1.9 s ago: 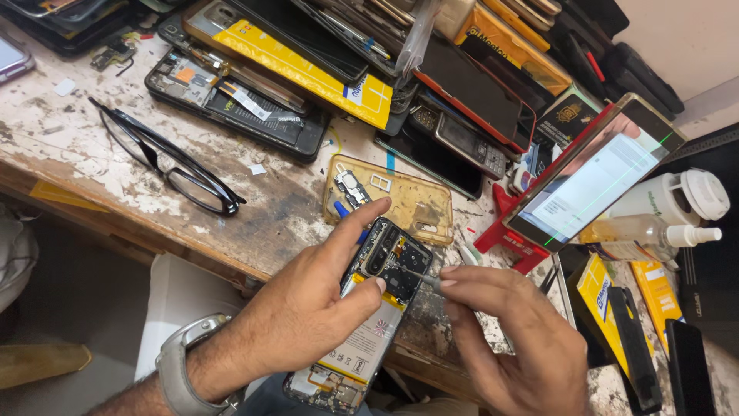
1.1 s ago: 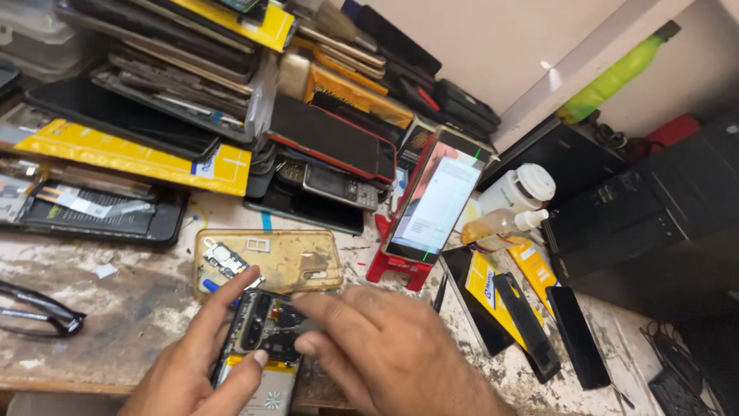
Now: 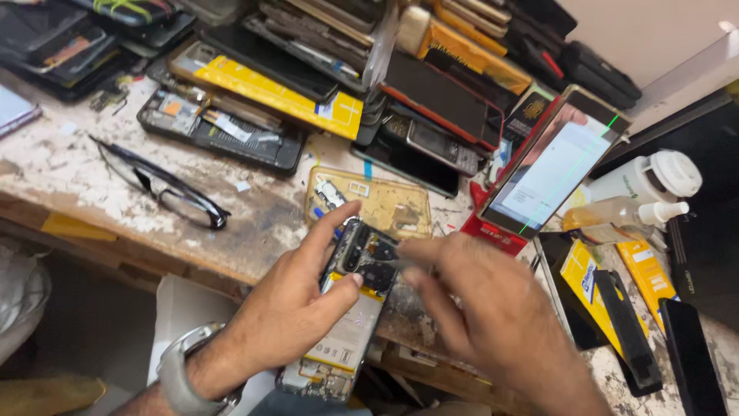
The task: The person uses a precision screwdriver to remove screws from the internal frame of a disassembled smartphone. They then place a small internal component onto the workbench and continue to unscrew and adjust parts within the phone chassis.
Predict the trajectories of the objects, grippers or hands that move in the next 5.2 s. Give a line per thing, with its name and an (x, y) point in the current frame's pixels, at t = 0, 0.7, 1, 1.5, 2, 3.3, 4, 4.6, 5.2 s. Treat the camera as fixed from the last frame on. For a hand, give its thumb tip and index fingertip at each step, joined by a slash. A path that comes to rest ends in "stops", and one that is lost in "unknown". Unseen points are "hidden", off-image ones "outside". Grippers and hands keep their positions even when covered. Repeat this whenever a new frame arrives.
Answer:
silver precision screwdriver: (406, 265) (412, 269) (401, 285) (412, 271) (423, 272) (465, 224) (435, 280) (436, 282) (434, 287)
left hand: (352, 281)/(354, 200) (352, 283)/(351, 203) (353, 290)/(352, 210) (348, 292)/(350, 211) (351, 287)/(353, 205) (363, 272)/(373, 247) (364, 257)/(370, 255) stops
right hand: (411, 282)/(410, 248) (405, 290)/(409, 253) (409, 295)/(407, 258) (409, 278)/(407, 241) (411, 284)/(413, 252) (454, 234)/(460, 207) (433, 292)/(446, 273) (434, 292)/(448, 273) (431, 298)/(445, 276)

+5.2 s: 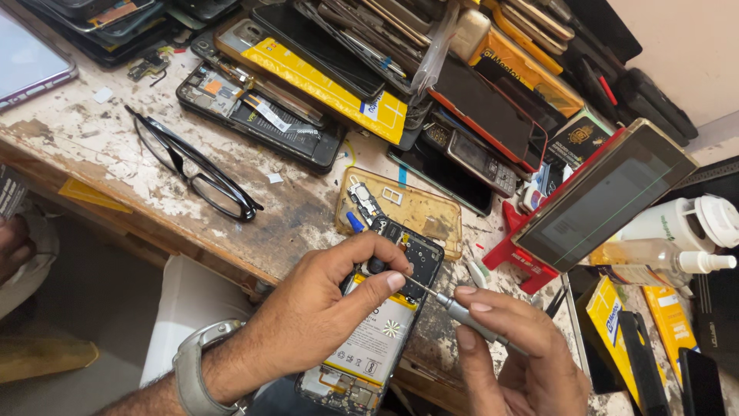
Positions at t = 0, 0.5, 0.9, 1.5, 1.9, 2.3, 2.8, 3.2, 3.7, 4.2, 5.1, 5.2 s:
opened smartphone with yellow-edged battery: (372, 320) (372, 323) (369, 327) (359, 329) (362, 329) (361, 326) (358, 325) (357, 323) (358, 285) (342, 264) (352, 265) (353, 264)
silver precision screwdriver: (466, 317) (473, 307) (452, 292) (416, 274) (430, 267) (425, 266) (416, 268) (407, 264) (531, 250) (471, 210) (458, 279) (452, 284)
left hand: (398, 279)/(402, 274) (391, 289)/(401, 208) (386, 298)/(398, 197) (379, 303)/(389, 201) (380, 304)/(388, 201) (376, 303)/(382, 206) (379, 299)/(384, 199) (377, 300)/(382, 201) (358, 290)/(321, 168) (352, 269)/(355, 208) (377, 258)/(384, 246) (376, 255)/(383, 247)
right hand: (461, 327)/(482, 307) (470, 315)/(490, 297) (445, 302)/(457, 278) (427, 288)/(424, 253) (428, 282)/(424, 239) (416, 272)/(421, 241) (414, 283)/(412, 246) (403, 279)/(409, 246) (522, 249)/(534, 226) (458, 207)/(464, 186) (450, 290)/(468, 265) (445, 292)/(461, 266)

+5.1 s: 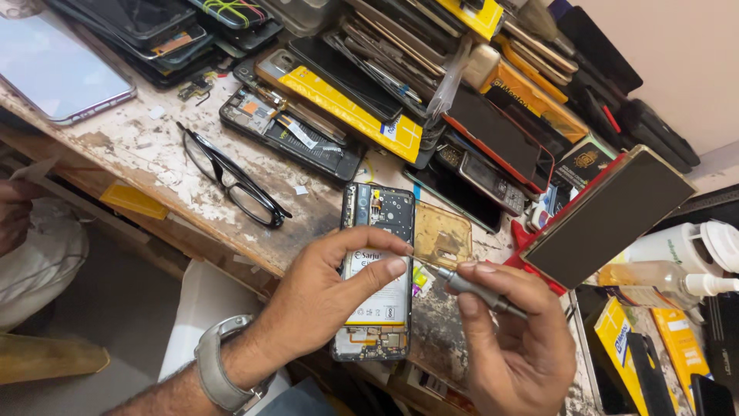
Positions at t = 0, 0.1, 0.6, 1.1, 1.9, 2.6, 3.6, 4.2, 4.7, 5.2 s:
opened smartphone with yellow-edged battery: (375, 273) (376, 272) (375, 271) (375, 268) (363, 369) (386, 343) (308, 308) (313, 304) (343, 239) (375, 231)
silver precision screwdriver: (473, 289) (468, 292) (465, 290) (534, 310) outside (468, 357) (413, 213) (451, 203) hidden hidden
small black and silver speaker module: (382, 218) (382, 218) (382, 218) (382, 218) (382, 218) (382, 218) (378, 210) (408, 211) (416, 216) (426, 223)
left hand: (398, 266)/(405, 256) (398, 264)/(403, 257) (394, 261)/(397, 256) (390, 261)/(395, 256) (375, 376)/(378, 372) (404, 349)/(401, 348) (324, 305)/(331, 288) (328, 299)/(335, 281) (373, 223)/(367, 232) (400, 222)/(392, 228)
right hand: (466, 299)/(484, 275) (462, 300)/(477, 276) (457, 299)/(475, 277) (582, 302)/(593, 274) (399, 399)/(392, 377) (414, 350)/(420, 342) (379, 231)/(401, 222) (408, 215)/(424, 210) (435, 235)/(436, 228) (444, 241)/(446, 237)

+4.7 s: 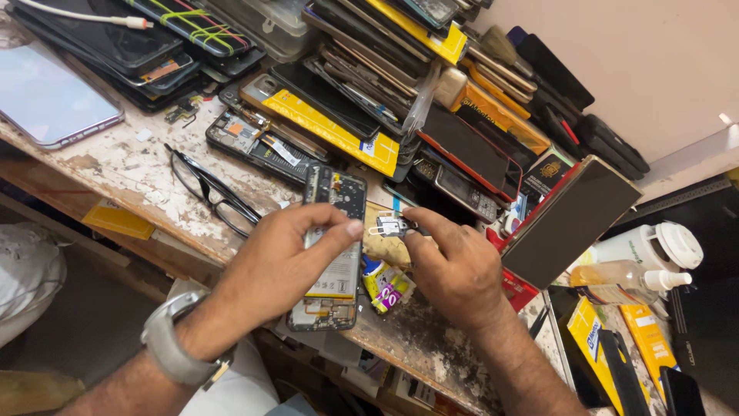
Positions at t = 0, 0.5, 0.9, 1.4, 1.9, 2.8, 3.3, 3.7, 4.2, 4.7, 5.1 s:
opened smartphone with yellow-edged battery: (328, 248) (357, 240) (338, 198) (364, 195) (382, 246) (349, 241) (376, 273) (368, 262) (380, 265) (373, 264) (367, 268)
silver precision screwdriver: hidden hidden hidden hidden (475, 292) (419, 255) (491, 271) (522, 347) (471, 365) (458, 356) (456, 352)
small black and silver speaker module: (396, 225) (406, 232) (460, 224) (481, 250) (433, 236) (403, 211) (429, 248) (461, 311) (408, 331) (401, 328) (397, 336)
left hand: (355, 232)/(350, 241) (380, 231)/(373, 237) (360, 203)/(352, 199) (390, 199)/(380, 197) (413, 229)/(398, 241) (366, 215)/(366, 229) (395, 259)/(394, 261) (364, 296)/(389, 240) (374, 302)/(397, 241) (375, 303)/(393, 237) (378, 316)/(392, 245)
right hand: (413, 242)/(414, 236) (422, 248)/(423, 244) (476, 248)/(479, 245) (487, 265)/(495, 266) (429, 263)/(447, 247) (408, 244)/(406, 232) (439, 254)/(447, 221) (469, 318)/(491, 284) (415, 341)/(435, 300) (405, 336)/(423, 292) (403, 341)/(435, 293)

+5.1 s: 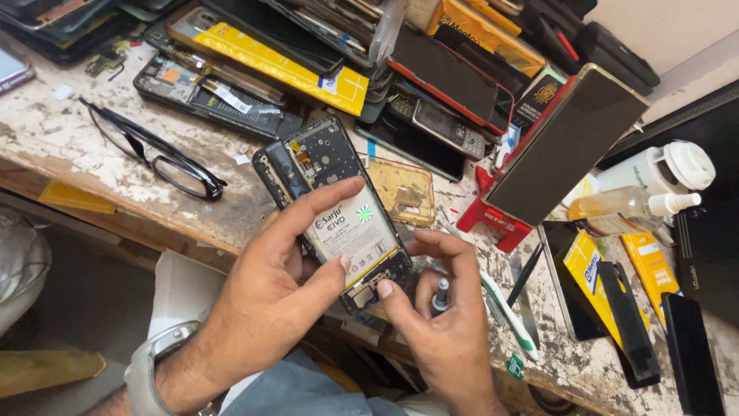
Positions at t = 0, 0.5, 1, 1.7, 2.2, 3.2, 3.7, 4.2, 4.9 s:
opened smartphone with yellow-edged battery: (335, 215) (339, 219) (341, 202) (305, 219) (294, 189) (334, 157) (334, 159) (341, 159) (313, 143)
silver precision screwdriver: (441, 296) (442, 292) (452, 298) (407, 315) (456, 272) (498, 256) (406, 231) (407, 233) (466, 216)
small black and silver speaker module: (376, 284) (382, 292) (388, 284) (326, 304) (323, 274) (341, 221) (339, 231) (342, 232) (320, 216)
left hand: (347, 265)/(358, 185) (350, 280)/(361, 196) (365, 297)/(335, 228) (330, 293)/(312, 222) (321, 263)/(290, 179) (348, 217)/(349, 140) (342, 219)/(336, 125) (336, 229)/(340, 123) (321, 218)/(326, 127)
right hand: (384, 290)/(417, 236) (402, 276)/(390, 259) (406, 273)/(399, 248) (364, 296)/(360, 283) (437, 267)/(425, 271) (481, 252)/(503, 207) (375, 242)/(379, 209) (373, 248)/(379, 211) (514, 189)/(470, 204)

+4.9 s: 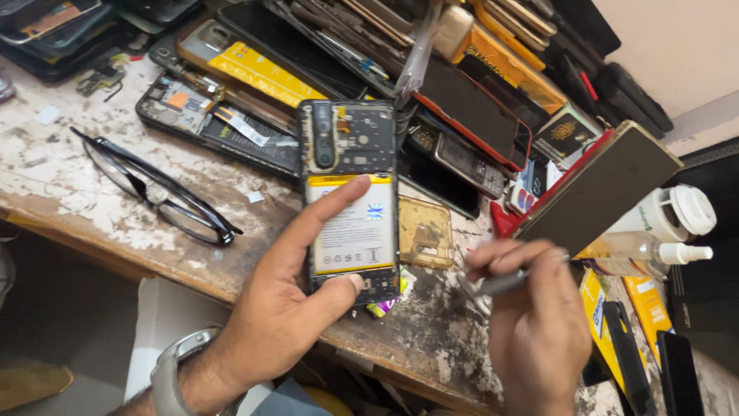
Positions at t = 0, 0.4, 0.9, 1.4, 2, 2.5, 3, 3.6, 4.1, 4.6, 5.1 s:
opened smartphone with yellow-edged battery: (350, 203) (342, 209) (346, 210) (356, 218) (357, 221) (361, 223) (361, 227) (368, 236) (375, 236) stops
silver precision screwdriver: (503, 283) (476, 224) (466, 234) (479, 270) (482, 273) (487, 231) (457, 248) (485, 266) (485, 287) (481, 289) (515, 260)
small black and silver speaker module: (356, 287) (351, 291) (356, 291) (359, 298) (360, 302) (357, 300) (354, 307) (355, 318) (363, 318) stops
left hand: (355, 287)/(365, 186) (357, 259)/(356, 191) (363, 263)/(369, 200) (374, 255)/(383, 230) (375, 254)/(378, 244) (364, 243)/(372, 240) (364, 248)/(371, 245) (373, 261)/(379, 257) (379, 264)/(386, 257) (381, 264)/(385, 257) (381, 266)/(393, 237)
right hand: (559, 262)/(509, 271) (478, 225)/(497, 203) (457, 237)/(481, 214) (478, 273)/(523, 253) (491, 272)/(533, 250) (454, 262)/(434, 217) (428, 281)/(405, 220) (470, 267)/(484, 217) (477, 293)/(540, 264) (471, 293)/(526, 265) (506, 265)/(564, 243)

